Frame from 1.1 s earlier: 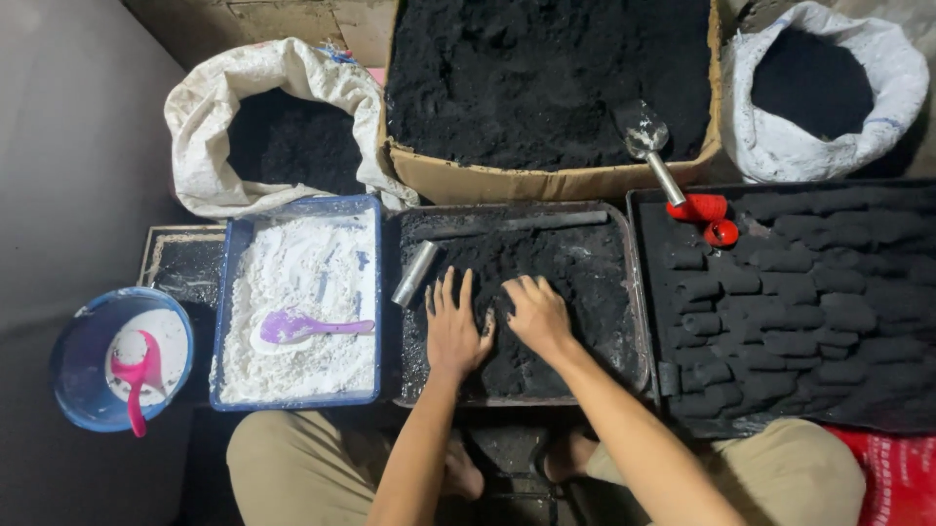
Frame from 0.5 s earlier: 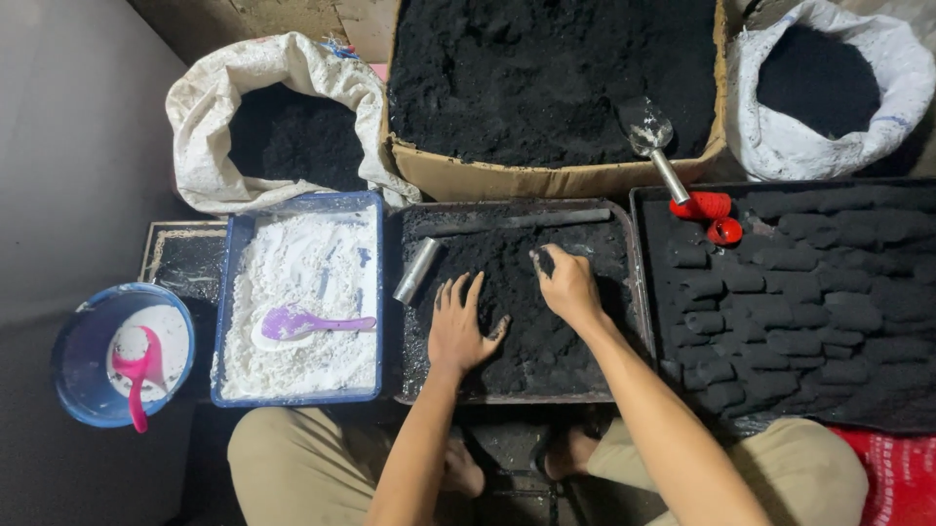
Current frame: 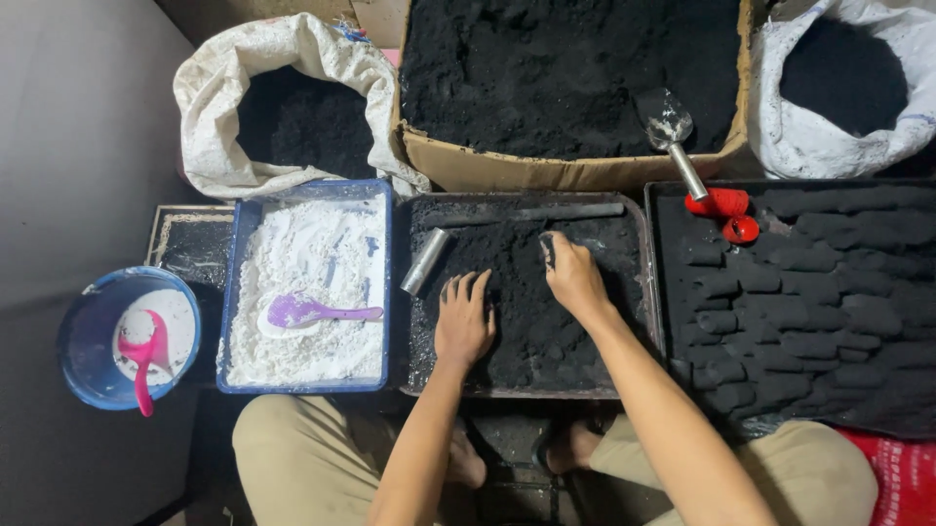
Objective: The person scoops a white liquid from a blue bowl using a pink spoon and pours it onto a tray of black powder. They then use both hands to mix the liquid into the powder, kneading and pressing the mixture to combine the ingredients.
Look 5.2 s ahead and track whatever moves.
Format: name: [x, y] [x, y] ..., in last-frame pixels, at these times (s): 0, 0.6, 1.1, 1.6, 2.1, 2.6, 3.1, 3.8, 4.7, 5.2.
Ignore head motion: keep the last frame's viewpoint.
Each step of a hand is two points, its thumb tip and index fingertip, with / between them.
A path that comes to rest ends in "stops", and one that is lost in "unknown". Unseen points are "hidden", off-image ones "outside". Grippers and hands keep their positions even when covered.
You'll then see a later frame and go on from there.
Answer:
left hand: [490, 307]/[488, 270] [488, 301]/[482, 293] [512, 287]/[505, 257] [530, 295]/[518, 252] [517, 290]/[511, 269] [511, 284]/[508, 275] [507, 271]/[506, 255] [525, 330]/[533, 298] [511, 316]/[469, 269] [519, 278]/[499, 239]
right hand: [549, 251]/[546, 244] [526, 326]/[563, 255] [531, 322]/[562, 260] [535, 313]/[553, 262] [536, 311]/[552, 267] [543, 307]/[550, 271] [548, 294]/[559, 293] [528, 319]/[523, 277] [529, 338]/[588, 276] [527, 290]/[561, 237]

